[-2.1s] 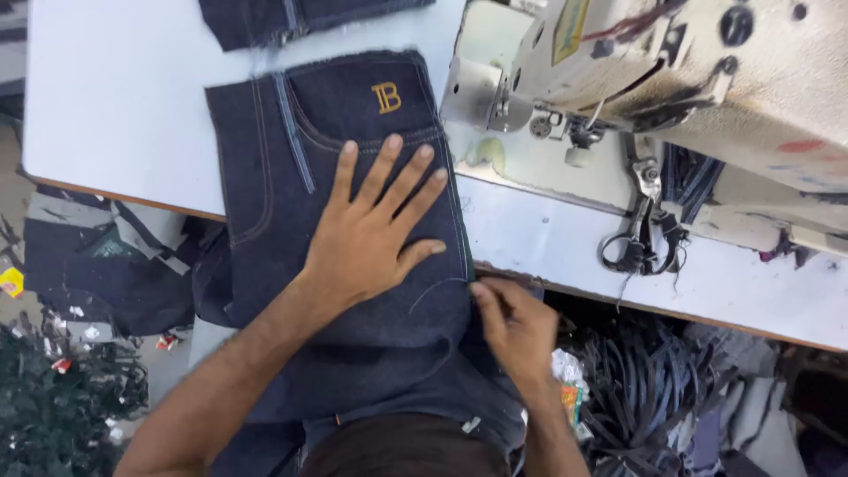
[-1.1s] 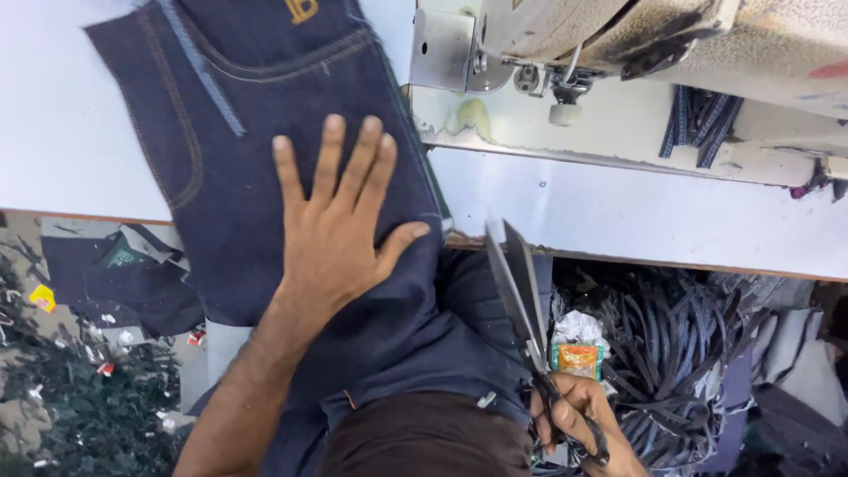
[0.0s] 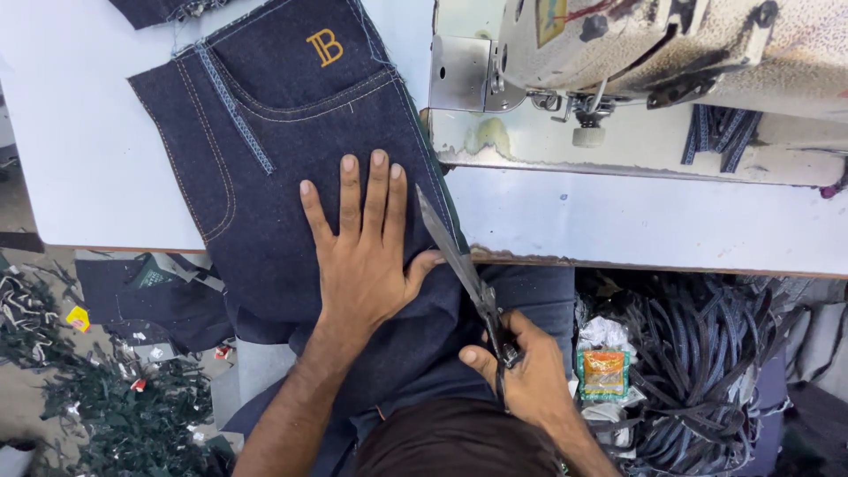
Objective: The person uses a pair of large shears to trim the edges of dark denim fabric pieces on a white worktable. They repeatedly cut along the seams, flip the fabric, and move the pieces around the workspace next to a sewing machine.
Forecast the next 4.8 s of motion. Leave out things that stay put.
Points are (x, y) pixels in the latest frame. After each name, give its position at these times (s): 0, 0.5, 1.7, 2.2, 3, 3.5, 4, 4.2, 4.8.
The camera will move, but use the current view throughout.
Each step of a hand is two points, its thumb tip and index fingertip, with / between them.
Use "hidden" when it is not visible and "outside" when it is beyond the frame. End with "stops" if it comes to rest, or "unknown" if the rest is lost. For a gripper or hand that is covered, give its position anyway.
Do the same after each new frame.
large metal shears: (485, 299) (485, 308) (468, 291) (471, 287) (483, 308) (509, 314) (508, 290) (519, 298) (540, 303)
denim panel with gold B logo: (318, 205) (317, 210) (342, 219) (348, 249) (364, 275) (379, 307) (376, 309) (338, 277) (289, 261)
left hand: (446, 250)/(394, 169) (449, 254)/(394, 172) (449, 277)/(415, 204) (432, 235)/(406, 139) (449, 201)/(436, 121) (469, 261)/(449, 177) (472, 265)/(451, 179) (411, 220)/(389, 143) (416, 299)/(438, 254)
right hand: (462, 352)/(492, 344) (476, 352)/(505, 383) (451, 332)/(466, 362) (455, 326)/(462, 349) (460, 343)/(470, 370) (485, 362)/(502, 369) (487, 339)/(507, 368) (505, 343)/(516, 371) (533, 348)/(537, 355)

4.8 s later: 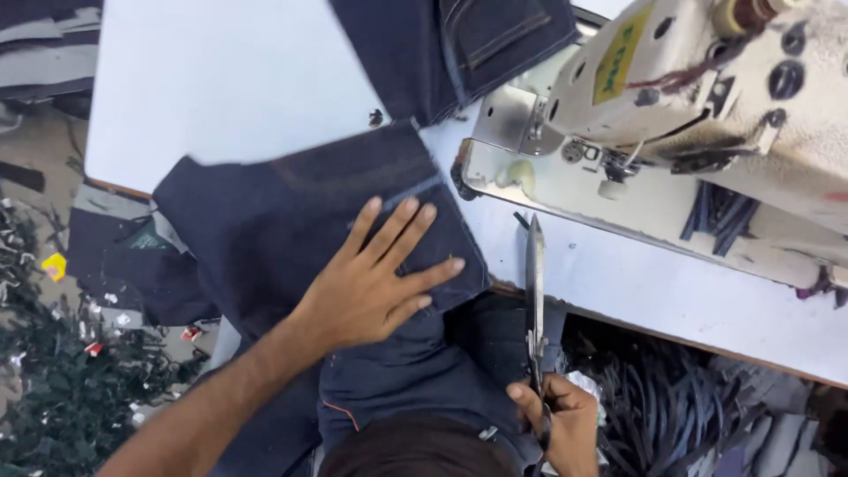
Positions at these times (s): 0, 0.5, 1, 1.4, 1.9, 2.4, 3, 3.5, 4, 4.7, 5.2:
large metal shears: (535, 338) (528, 323) (540, 269) (520, 152) (519, 158) (511, 160) (506, 166) (503, 150) (502, 164) (513, 145) (551, 190)
denim panel with gold B logo: (305, 252) (313, 274) (315, 274) (286, 291) (102, 281) (131, 239) (252, 342) outside outside (252, 330) (251, 365)
denim panel with coin pocket: (424, 46) (424, 46) (424, 46) (424, 46) (424, 46) (424, 46) (424, 46) (424, 46) (424, 46) (424, 46) outside
left hand: (431, 300)/(461, 263) (418, 248)/(450, 135) (421, 255)/(434, 119) (379, 238)/(425, 175) (317, 279)/(317, 248) (258, 363)/(257, 354) (93, 274)/(108, 258) outside (299, 297)/(274, 274) (368, 263)/(365, 249) (386, 38)/outside
right hand: (517, 385)/(518, 394) (543, 366)/(553, 390) (527, 328)/(552, 354) (499, 208)/(545, 220) (501, 202)/(551, 216) (492, 199)/(540, 213) (487, 196)/(534, 205) (487, 192)/(540, 204) (486, 206)/(537, 216) (495, 196)/(547, 216) (526, 235)/(571, 250)

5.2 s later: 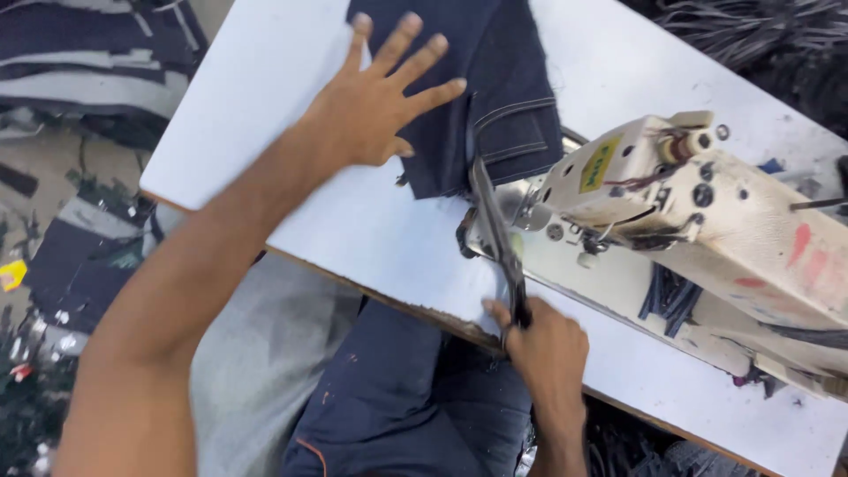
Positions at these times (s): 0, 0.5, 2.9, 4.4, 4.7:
large metal shears: (511, 269) (616, 357) (626, 365) (610, 328) (601, 340)
denim panel with coin pocket: (464, 80) (384, 140) (315, 139) (369, 251) (384, 247)
left hand: (410, 145)/(460, 81) (333, 226)/(351, 214) (387, 63)/outside (437, 256)/(461, 225) (466, 282)/(491, 252)
right hand: (490, 302)/(523, 321) (581, 401)/(614, 397) (441, 278)/(423, 275) (606, 387)/(629, 363) (600, 417)/(627, 392)

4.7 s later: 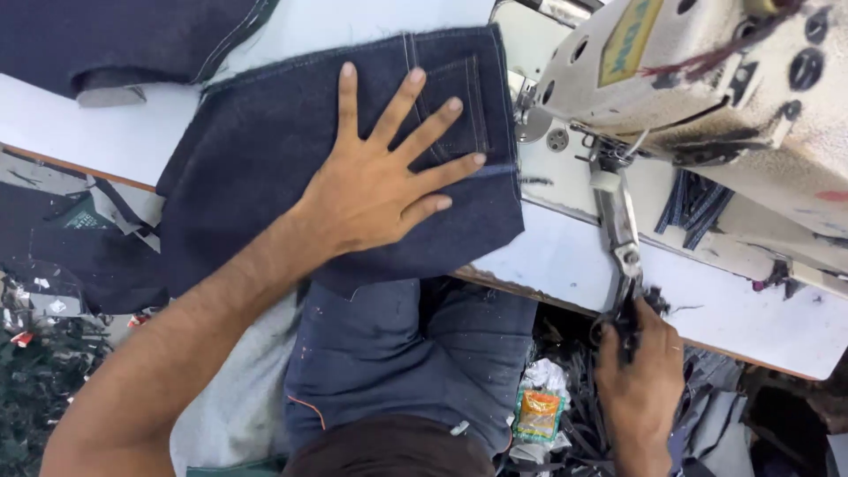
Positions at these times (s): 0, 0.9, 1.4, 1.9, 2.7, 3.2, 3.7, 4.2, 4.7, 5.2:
large metal shears: (628, 261) (479, 354) (473, 353) (481, 357) (511, 360) (504, 346) (499, 331) (492, 325) (509, 290) (518, 277)
denim panel with coin pocket: (338, 166) (308, 155) (311, 155) (311, 149) (330, 197) (353, 200) (344, 201) (347, 196) (349, 209) (345, 213)
left hand: (448, 202)/(479, 158) (440, 156)/(458, 120) (439, 157)/(457, 122) (436, 159)/(460, 124) (442, 284)/(474, 248) (445, 301)/(481, 268) (444, 306)/(480, 270) (448, 305)/(480, 267) (441, 322)/(477, 288) (439, 330)/(473, 293)
right hand: (615, 328)/(648, 301) (527, 392)/(523, 422) (516, 389)/(521, 417) (496, 395)/(521, 413) (493, 410)/(481, 414) (478, 408)/(459, 386) (465, 389)/(458, 373) (452, 371)/(455, 389) (466, 345)/(463, 354) (473, 334)/(463, 358)

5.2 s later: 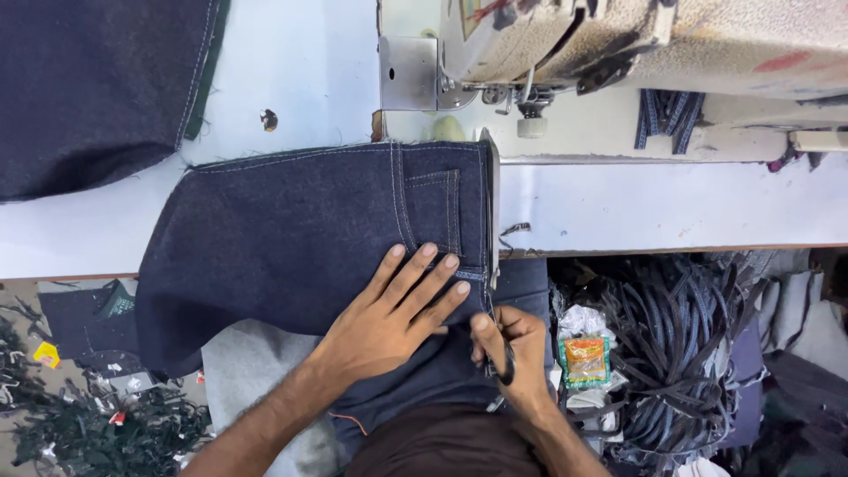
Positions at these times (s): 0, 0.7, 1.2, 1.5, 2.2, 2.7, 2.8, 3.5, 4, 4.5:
large metal shears: (493, 265) (539, 283) (533, 262) (512, 296) (518, 362) (523, 357) (525, 357) (506, 312) (499, 304) (513, 309)
denim panel with coin pocket: (311, 245) (242, 221) (242, 245) (217, 250) (265, 255) (265, 251) (266, 246) (263, 243) (260, 251) (286, 251)
left hand: (441, 330)/(462, 285) (310, 188)/(370, 150) (432, 331)/(424, 256) (427, 305)/(443, 262) (450, 315)/(459, 286) (449, 313)/(462, 284) (450, 314)/(462, 285) (453, 331)/(466, 302) (452, 337)/(467, 309) (450, 356)/(466, 328)
right hand: (479, 321)/(479, 344) (533, 319)/(528, 344) (506, 299)/(510, 320) (504, 336)/(505, 341) (552, 419)/(541, 406) (539, 407)/(546, 408) (539, 406)/(548, 408) (533, 372)/(537, 364) (523, 360)/(532, 358) (529, 347)/(537, 347)

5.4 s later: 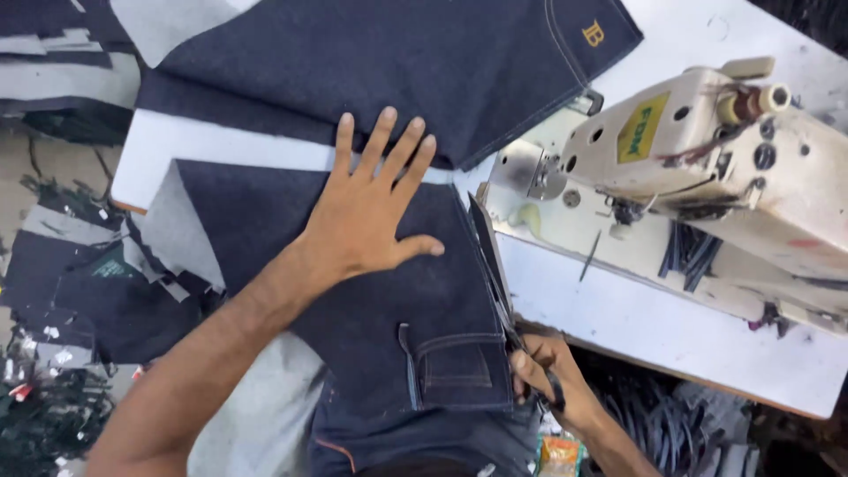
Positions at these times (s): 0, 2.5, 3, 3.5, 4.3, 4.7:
large metal shears: (507, 322) (627, 297) stops
denim panel with coin pocket: (358, 278) (403, 375) (504, 267) (392, 399) (537, 457) (537, 457)
denim panel with gold B logo: (384, 73) hidden hidden (518, 163) (397, 374) (392, 327)
right hand: (517, 357)/(518, 378) (494, 418)/(515, 380) (698, 360)/(695, 342) (493, 386)/(487, 361) (460, 391)/(457, 366) (442, 374)/(447, 362)

